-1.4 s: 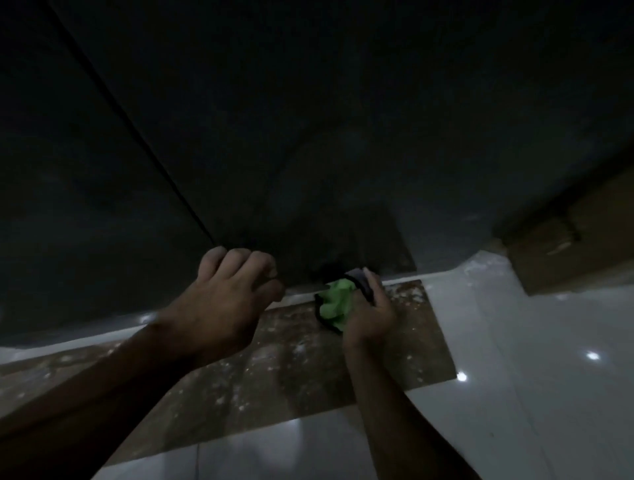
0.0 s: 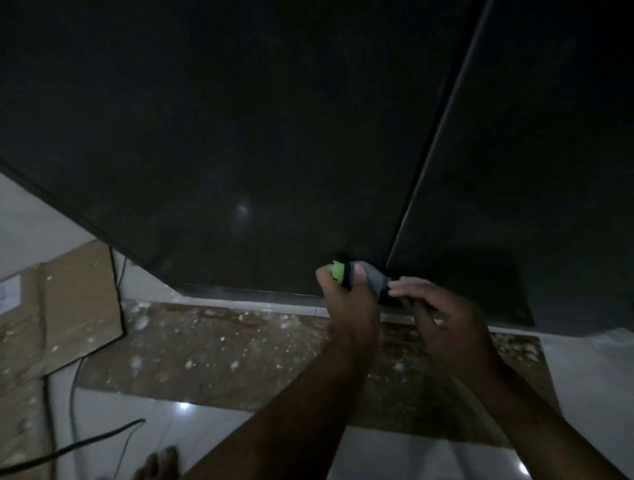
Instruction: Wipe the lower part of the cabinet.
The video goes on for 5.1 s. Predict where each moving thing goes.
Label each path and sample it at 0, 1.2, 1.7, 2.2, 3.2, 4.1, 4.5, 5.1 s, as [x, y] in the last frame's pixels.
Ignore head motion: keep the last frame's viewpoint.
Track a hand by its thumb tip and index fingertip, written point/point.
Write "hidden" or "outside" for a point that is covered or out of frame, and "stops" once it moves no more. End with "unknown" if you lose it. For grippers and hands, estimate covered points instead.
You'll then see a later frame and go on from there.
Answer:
green and grey rag: [357, 277] [163, 289] [185, 288] [240, 294] [159, 140] hidden hidden hidden
left hand: [356, 270]/[346, 264] [145, 283]/[138, 279] [178, 287]/[173, 285] [233, 287]/[222, 281] [181, 142]/[129, 105] unknown
right hand: [411, 299]/[387, 291] [298, 304]/[270, 271] [274, 301]/[258, 272] [298, 296]/[271, 263] [368, 182]/[298, 144] unknown

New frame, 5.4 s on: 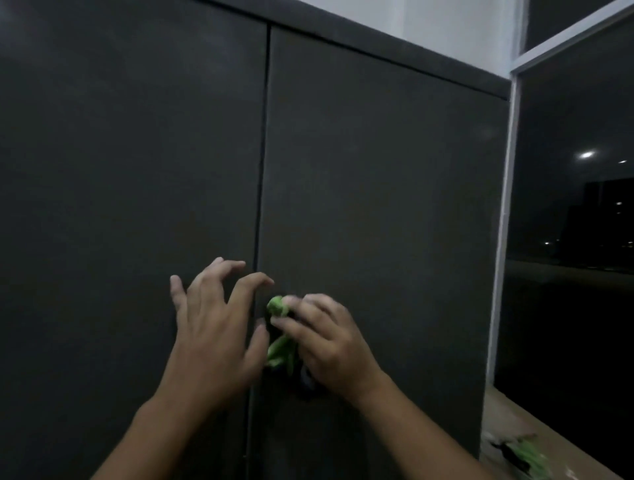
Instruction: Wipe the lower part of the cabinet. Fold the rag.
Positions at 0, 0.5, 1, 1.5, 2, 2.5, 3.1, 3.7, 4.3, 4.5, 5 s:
green and grey rag: [283, 346] [404, 260] [449, 302] [482, 147] [418, 105] [371, 120] [460, 326] [489, 382] [501, 415] [490, 426] [522, 456]
left hand: [264, 325]/[268, 281] [365, 303]/[371, 263] [414, 284]/[418, 248] [444, 244]/[441, 215] [450, 236]/[448, 211] [374, 251]/[386, 230] [475, 298]/[427, 263] [499, 351]/[483, 343] [490, 359]/[479, 367] [480, 376]/[467, 377] [479, 405]/[475, 409]
right hand: [301, 326]/[280, 310] [424, 258]/[415, 228] [465, 294]/[457, 268] [496, 144]/[491, 115] [440, 94]/[425, 66] [391, 108]/[367, 84] [456, 304]/[456, 258] [497, 363]/[478, 343] [513, 389]/[493, 378] [503, 397]/[490, 395] [513, 376]/[500, 373]

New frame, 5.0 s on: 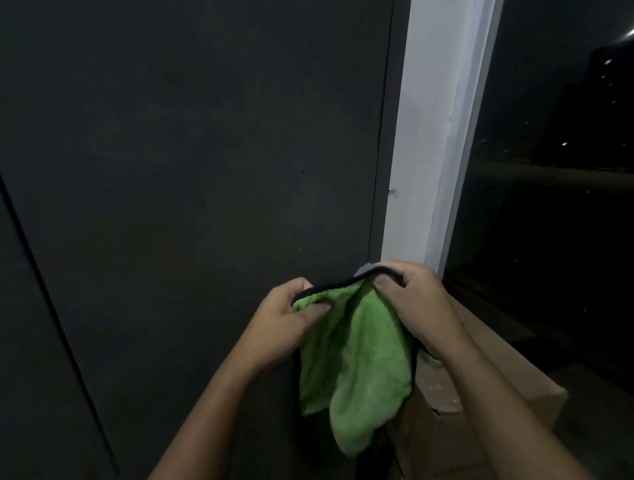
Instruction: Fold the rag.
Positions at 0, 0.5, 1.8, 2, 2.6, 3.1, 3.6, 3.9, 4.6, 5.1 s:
green and grey rag: [355, 354] [371, 370] [372, 385] [374, 368] [390, 383] [396, 394] [406, 375] [423, 366] [436, 328] [420, 315]
left hand: [327, 307]/[316, 311] [353, 387]/[356, 376] [329, 377]/[343, 357] [319, 359]/[332, 355] [354, 332]/[339, 337] [393, 334]/[388, 348] [395, 356]/[398, 326] [408, 341]/[410, 317] [435, 317]/[418, 295] [414, 319]/[405, 306]
right hand: [376, 276]/[356, 274] [374, 287]/[387, 303] [428, 380]/[414, 347] [439, 358]/[429, 356] [429, 349]/[442, 375] [396, 348]/[390, 356] [427, 381]/[419, 351] [436, 358]/[432, 336] [444, 318]/[430, 320] [425, 315]/[423, 303]

